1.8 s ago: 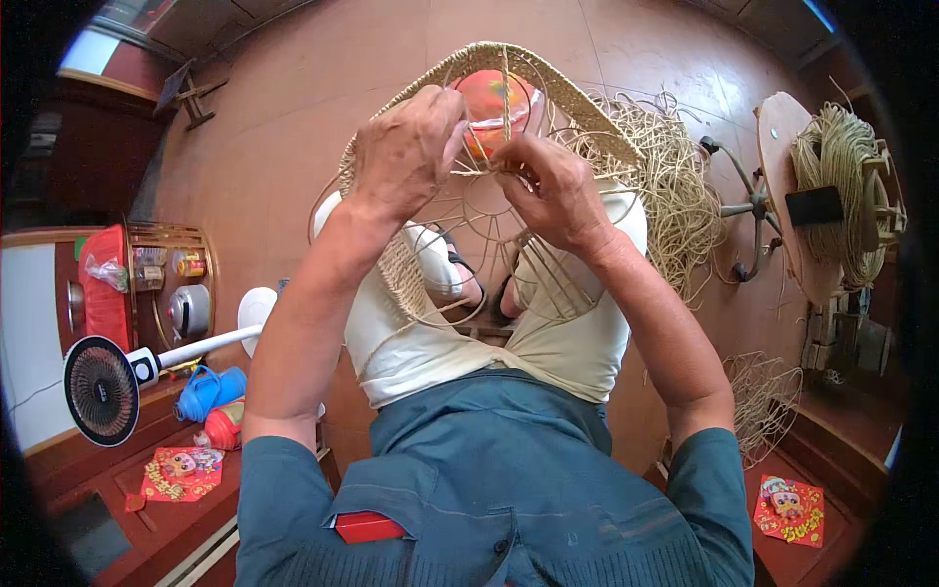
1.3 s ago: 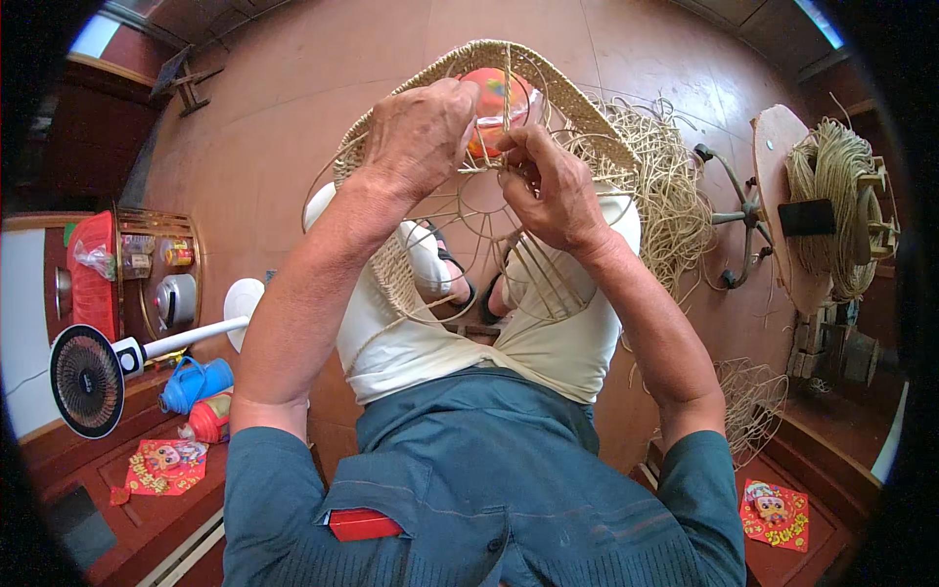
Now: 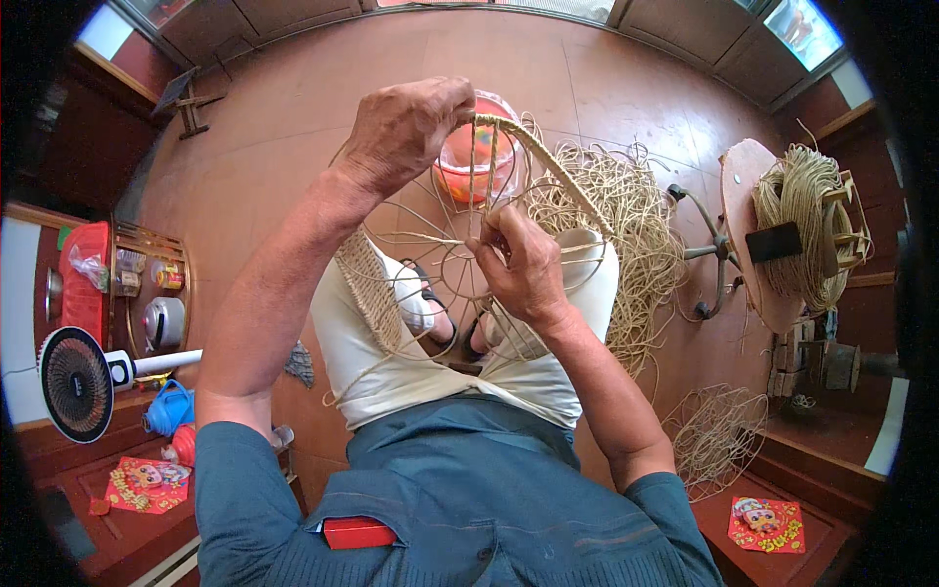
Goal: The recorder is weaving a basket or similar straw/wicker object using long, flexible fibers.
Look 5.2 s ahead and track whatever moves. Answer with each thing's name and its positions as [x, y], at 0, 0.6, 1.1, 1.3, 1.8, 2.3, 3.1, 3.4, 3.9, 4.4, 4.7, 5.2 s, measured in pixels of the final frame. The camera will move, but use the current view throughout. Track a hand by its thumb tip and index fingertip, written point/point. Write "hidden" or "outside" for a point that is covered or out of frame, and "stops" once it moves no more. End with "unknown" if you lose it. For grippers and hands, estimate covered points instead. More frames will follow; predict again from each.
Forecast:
partly woven wire-frame basket: [467, 242] [465, 252] [472, 249] [471, 251] [471, 251] [467, 256] [450, 243] [442, 237] [426, 244] [429, 241] [448, 238] [444, 248]
long straw weaving cord: [418, 238] [366, 376] [366, 376] [366, 376] [363, 379] [359, 380] [352, 381] [350, 376] [340, 380] [312, 379] stops
left hand: [472, 112]/[460, 104] [469, 108]/[458, 105] [467, 107]/[457, 103] [464, 110]/[454, 105] [464, 109]/[450, 105] [464, 115]/[451, 109] [442, 199]/[437, 195] [452, 185]/[448, 187] [449, 174]/[439, 168] [421, 262]/[429, 216] [426, 256]/[444, 213] [439, 249]/[457, 223]
right hand: [479, 243]/[492, 236] [536, 204]/[544, 189] [573, 141]/[574, 132] [553, 130]/[554, 119] [490, 112]/[487, 102] [472, 125]/[482, 119] [474, 234]/[496, 216] [486, 242]/[496, 213] [491, 253]/[483, 223] [485, 254]/[480, 226] [484, 255]/[479, 228] [479, 255]/[480, 234]

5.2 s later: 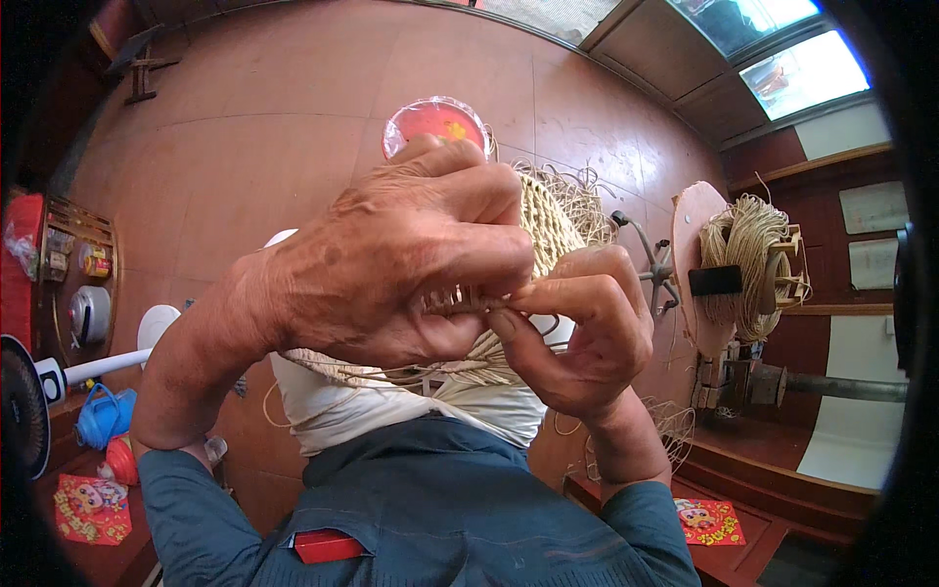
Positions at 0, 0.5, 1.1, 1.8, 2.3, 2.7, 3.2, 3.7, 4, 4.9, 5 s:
partly woven wire-frame basket: [469, 301] [451, 287] [466, 293] [459, 288] [398, 271] [406, 249] [421, 243] [422, 234] [421, 234] [411, 254] [414, 246]
long straw weaving cord: [273, 411] [428, 225] [288, 423] [288, 425] [391, 177] [410, 164] [425, 157] [427, 151] [465, 235] stops
left hand: [458, 299]/[495, 281] [456, 253]/[483, 225] [461, 289]/[498, 273] [457, 242]/[542, 188] [468, 330]/[483, 264] [462, 211]/[482, 186] [459, 216]/[480, 196] [453, 233]/[471, 207] [450, 218]/[471, 194] [492, 269]/[480, 203] [490, 268]/[482, 204]
right hand: [498, 307]/[517, 295] [501, 304]/[517, 283] [497, 304]/[529, 283] [497, 282]/[498, 255] [508, 233]/[510, 215] [498, 205]/[500, 191] [491, 213]/[496, 198] [490, 216]/[492, 200] [489, 209]/[491, 194] [493, 202]/[496, 190] [491, 199]/[495, 188]

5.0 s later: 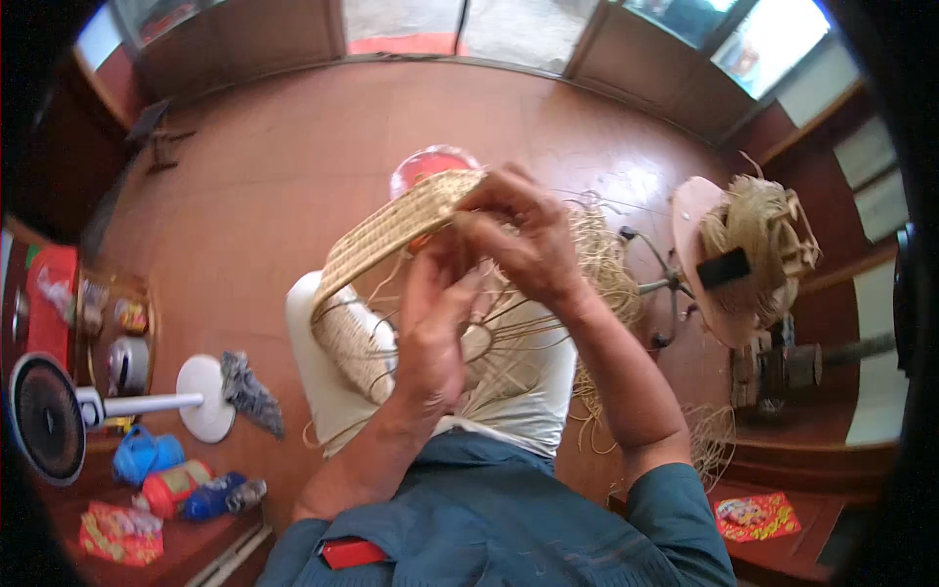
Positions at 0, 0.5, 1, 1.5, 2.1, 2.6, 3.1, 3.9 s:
partly woven wire-frame basket: [411, 264] [471, 287] [459, 282] [451, 284] stops
long straw weaving cord: [462, 257] [418, 174] [446, 211] [453, 206] [447, 217] [444, 253] [442, 260] [445, 265]
left hand: [474, 273]/[462, 223] [443, 257]/[431, 251] [447, 211]/[440, 211] [446, 227]/[442, 209] [429, 250]/[441, 238] [433, 251]/[433, 245] [434, 256]/[430, 249] [438, 258]/[436, 245]
right hand: [468, 217]/[471, 209] [451, 218]/[458, 203] [451, 186]/[454, 180] [463, 177]/[467, 174] [454, 326]/[452, 300] [441, 313]/[448, 282] [436, 301]/[443, 287] [451, 307]/[451, 308]

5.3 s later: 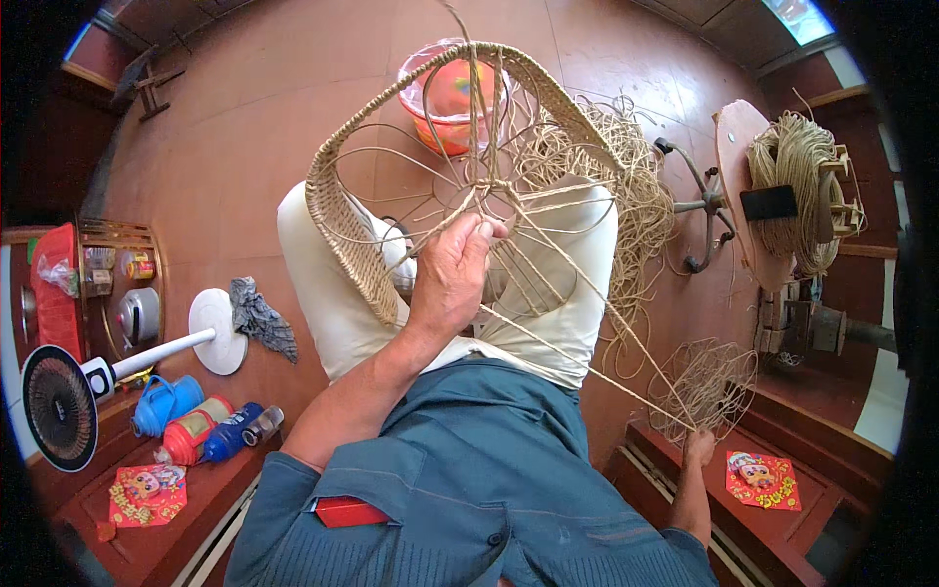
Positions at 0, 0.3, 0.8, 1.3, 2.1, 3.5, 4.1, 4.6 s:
long straw weaving cord: [602, 301] [608, 326] [571, 404] [518, 365] [495, 350] [497, 242] [496, 227] [499, 224]
left hand: [488, 225]/[503, 238] [488, 228]/[491, 234] [480, 238]/[473, 241] [476, 239]/[468, 238] [457, 216]/[449, 208] [428, 189]/[423, 161] [481, 191]/[469, 160] [485, 186]/[490, 159]
right hand: [696, 430]/[696, 437] [685, 472]/[687, 477] [661, 481]/[665, 480] [571, 243]/[569, 224] [477, 187]/[480, 175] [490, 179]/[467, 171] [488, 180]/[475, 166] [495, 182]/[477, 165]

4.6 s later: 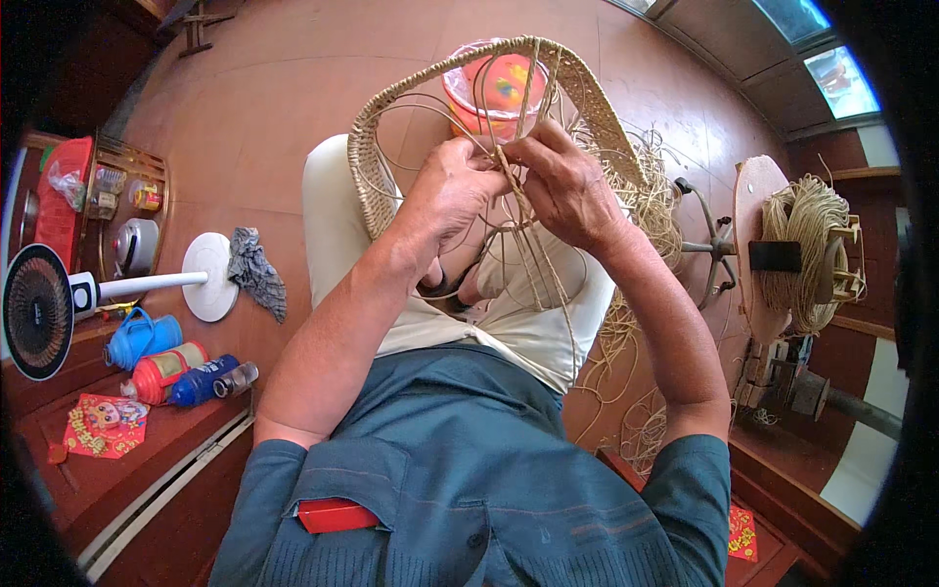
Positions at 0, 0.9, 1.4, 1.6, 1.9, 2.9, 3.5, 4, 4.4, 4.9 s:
long straw weaving cord: [521, 213] [521, 224] [534, 202] [467, 176] [382, 214] [350, 221] [344, 235] [307, 277] [477, 159] [482, 143]
left hand: [515, 174]/[524, 152] [473, 183]/[470, 176] [498, 177]/[479, 206] [426, 167]/[416, 211] [262, 293]/[240, 310] [374, 298]/[373, 288] [408, 332]/[408, 307] [243, 282]/[237, 260] [471, 165]/[457, 164] [478, 142]/[468, 136]
right hand: [525, 172]/[512, 152] [528, 178]/[508, 155] [515, 176]/[514, 160] [516, 166]/[512, 153] [511, 166]/[511, 153] stops

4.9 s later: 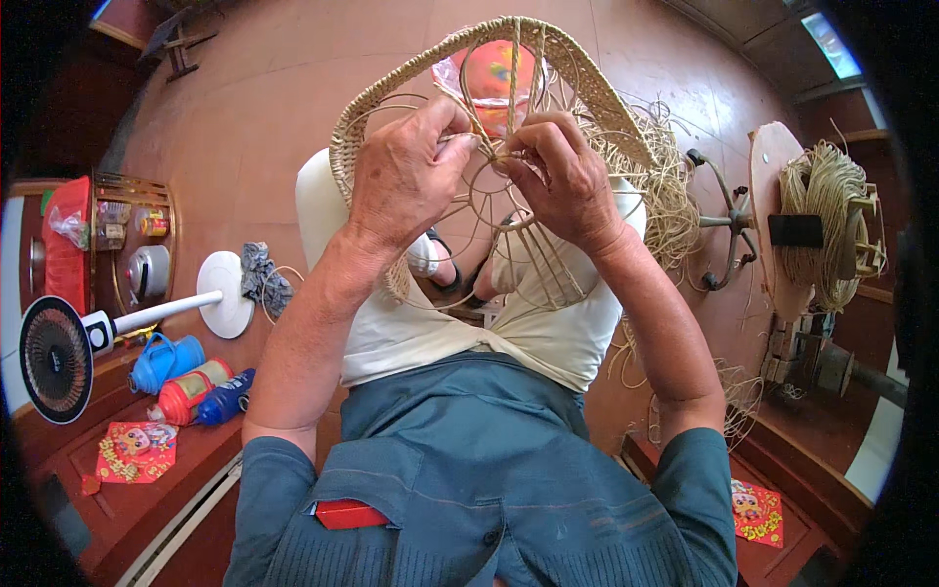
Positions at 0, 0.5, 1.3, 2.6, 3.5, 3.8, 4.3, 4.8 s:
long straw weaving cord: [472, 141] [474, 139] [467, 136] [410, 153] [424, 152] [445, 145] [484, 145] [460, 136]
left hand: [469, 141]/[457, 135] [466, 143]/[454, 138] [464, 149]/[457, 125] [482, 197]/[472, 155] [474, 194]/[468, 188] [480, 197]/[476, 185] [481, 138]/[464, 134] [445, 135]/[432, 133]
right hand: [504, 163]/[516, 144] [504, 158]/[499, 146] [508, 169]/[498, 156] [501, 160]/[500, 148] [503, 159]/[506, 150] [505, 159]/[504, 153] [497, 164]/[503, 153] [497, 164]/[493, 154]

